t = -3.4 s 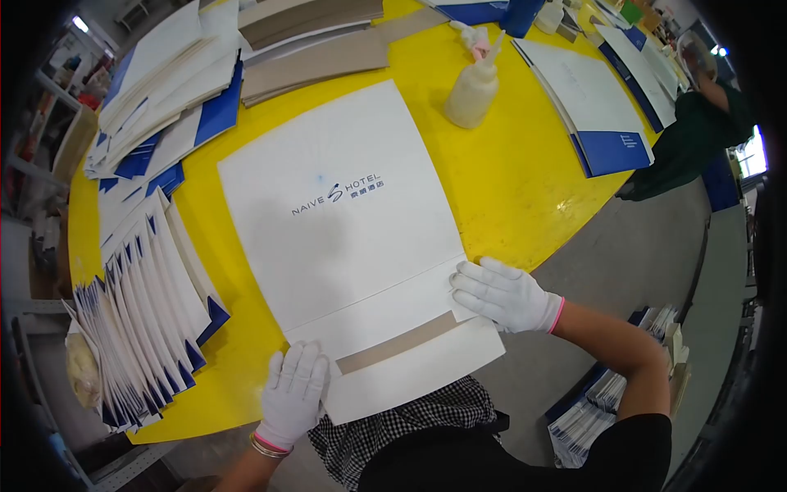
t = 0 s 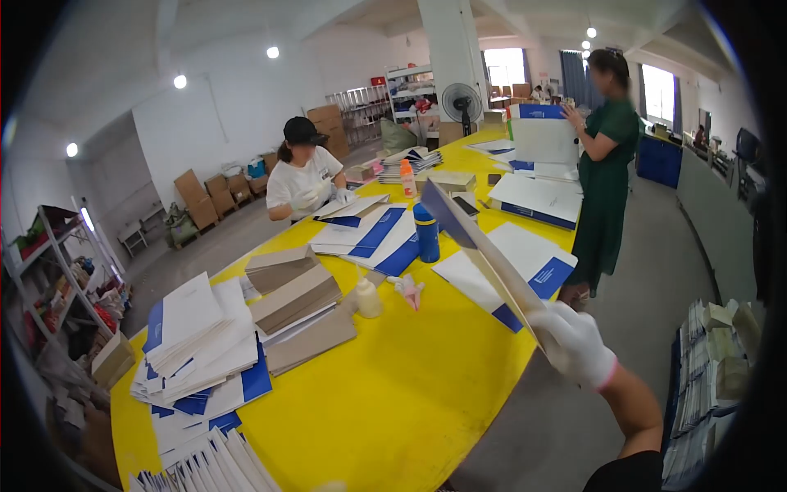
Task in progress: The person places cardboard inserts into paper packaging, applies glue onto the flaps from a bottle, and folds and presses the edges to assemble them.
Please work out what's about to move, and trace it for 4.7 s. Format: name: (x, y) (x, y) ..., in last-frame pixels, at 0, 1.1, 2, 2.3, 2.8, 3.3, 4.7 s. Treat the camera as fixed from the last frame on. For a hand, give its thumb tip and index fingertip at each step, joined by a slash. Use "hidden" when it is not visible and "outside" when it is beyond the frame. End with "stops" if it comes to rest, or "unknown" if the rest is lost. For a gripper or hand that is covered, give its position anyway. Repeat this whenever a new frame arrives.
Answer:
white and blue paper bag: (486, 262) (302, 428) (357, 435) (353, 418) (363, 420) (373, 409) (368, 449)
left hand: outside/(337, 472) (145, 405)/(155, 381) outside (386, 471)/(352, 444) (339, 444)/(313, 423) (282, 431)/(249, 389) (317, 417)/(289, 399)
right hand: (548, 344)/(540, 332) (425, 398)/(408, 386) (457, 407)/(469, 385) (421, 423)/(412, 398) (422, 370)/(430, 343) (492, 315)/(488, 289) (344, 398)/(343, 363)

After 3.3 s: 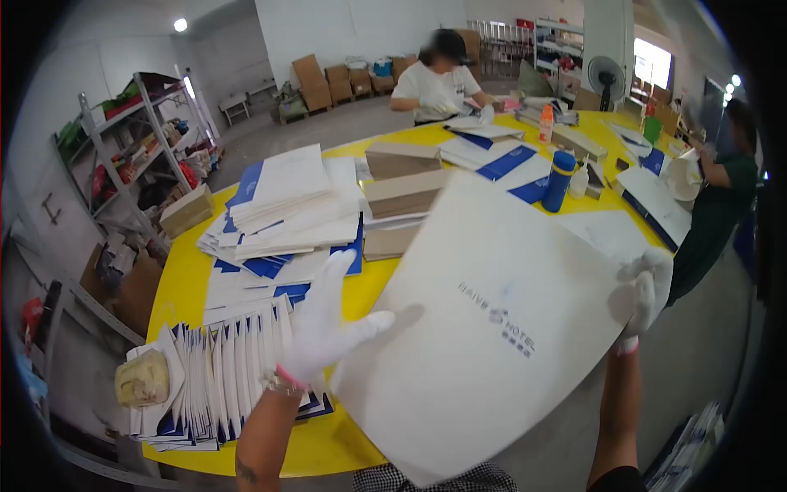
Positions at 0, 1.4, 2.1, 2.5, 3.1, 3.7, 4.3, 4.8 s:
white and blue paper bag: (480, 326) (436, 374) (427, 359) (432, 367) (427, 368) (431, 365) (437, 354) (430, 357)
left hand: (384, 318)/(363, 263) (393, 317)/(374, 289) (382, 454)/(376, 434) (386, 446)/(394, 422) (373, 439)/(375, 431) (401, 429)/(404, 422) (483, 420)/(487, 397) (412, 432)/(405, 402)
right hand: (628, 279)/(634, 253) (428, 306)/(441, 272) (515, 422)/(505, 400) (514, 403)/(503, 390) (514, 397)/(512, 390) (525, 388)/(520, 386) (519, 376)/(521, 364) (469, 407)/(460, 379)

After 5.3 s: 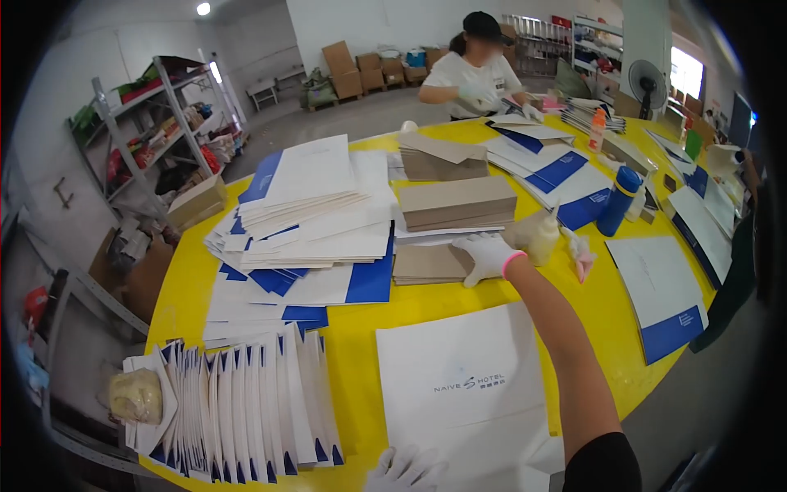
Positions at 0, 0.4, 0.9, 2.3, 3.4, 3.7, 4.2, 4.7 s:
brown cardboard insert: (437, 262) (446, 248) (455, 468) (469, 476) (473, 476) (471, 475) (481, 473) (507, 461)
right hand: (468, 287)/(457, 242) (471, 277)/(463, 227) (514, 474)/(487, 444) outside/(411, 479) outside/(411, 468) outside/(407, 469) outside/(407, 465) outside/(413, 470)

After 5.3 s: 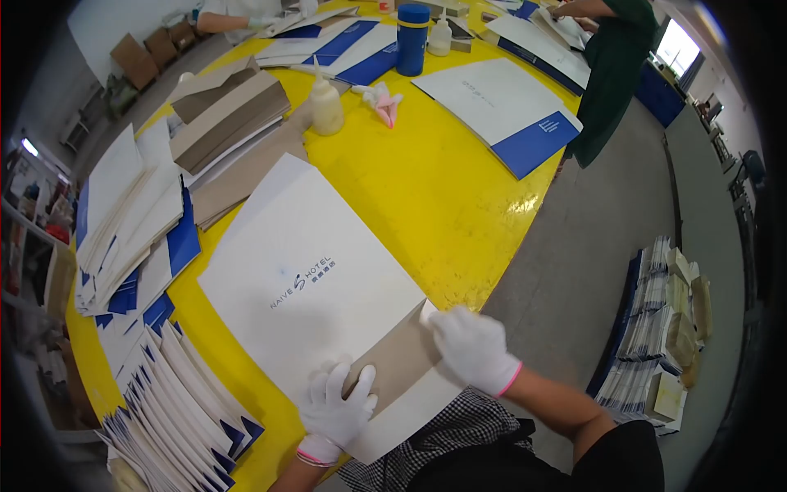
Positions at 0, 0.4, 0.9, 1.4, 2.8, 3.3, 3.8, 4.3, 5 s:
white and blue paper bag: (332, 307) (319, 302) (321, 302) (323, 304) (299, 322) (283, 297) (295, 314) (304, 310) (310, 312)
translucent glue bottle: (326, 107) (326, 107) (326, 107) (326, 107) (336, 263) (295, 328) (360, 247) (425, 216) (508, 298)
left hand: (370, 396)/(368, 372) (406, 383)/(397, 344) (407, 386)/(399, 346) (398, 377)/(397, 348) (410, 371)/(409, 329) (403, 372)/(405, 342) (405, 371)/(407, 325) (408, 370)/(405, 325) (390, 352)/(399, 326)
right hand: (433, 338)/(441, 321) (437, 362)/(436, 324) (436, 364)/(441, 319) (435, 362)/(440, 320) (340, 302)/(301, 261) (269, 375)/(268, 326) (333, 277)/(340, 224) (402, 243)/(414, 191) (491, 329)/(484, 281)

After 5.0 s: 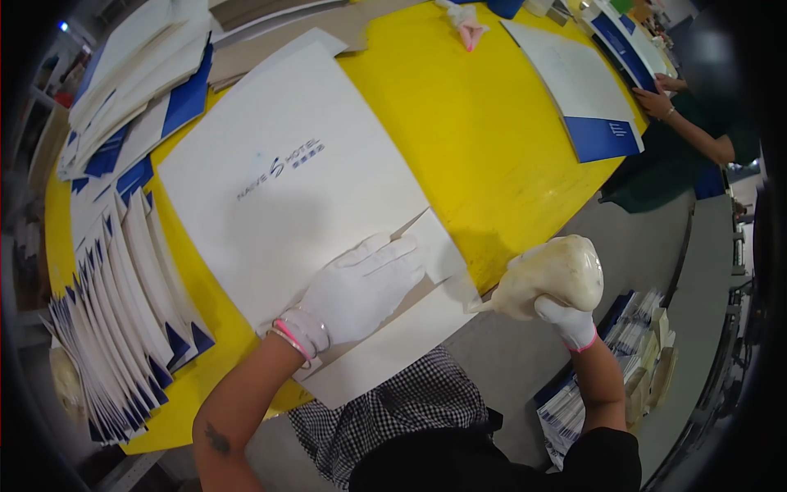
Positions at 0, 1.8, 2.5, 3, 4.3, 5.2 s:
white and blue paper bag: (314, 215) (298, 213) (291, 226) (296, 223) (321, 241) (239, 232)
brown cardboard insert: (381, 320) (366, 323) (346, 318) (346, 318) (377, 348) hidden
translucent glue bottle: (547, 279) (454, 34) (441, 40) stops
left hand: (395, 293)/(416, 265) (393, 295)/(413, 271) (278, 371)/(269, 365) (284, 332)/(236, 258) (320, 395)/(298, 357) (157, 372)/(146, 365)
right hand: (522, 308)/(530, 250) (456, 29)/(442, 24) (441, 269)/(430, 261) (412, 232)/(351, 174) (463, 318)/(447, 293) (181, 324)/(179, 294)

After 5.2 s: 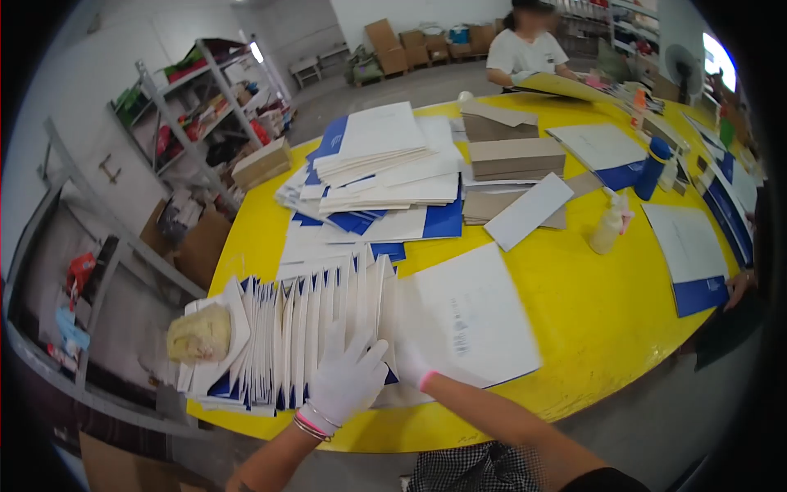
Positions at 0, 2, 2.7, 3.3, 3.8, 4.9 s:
white and blue paper bag: (689, 256) hidden (579, 234) (553, 262) (546, 337) (545, 338)

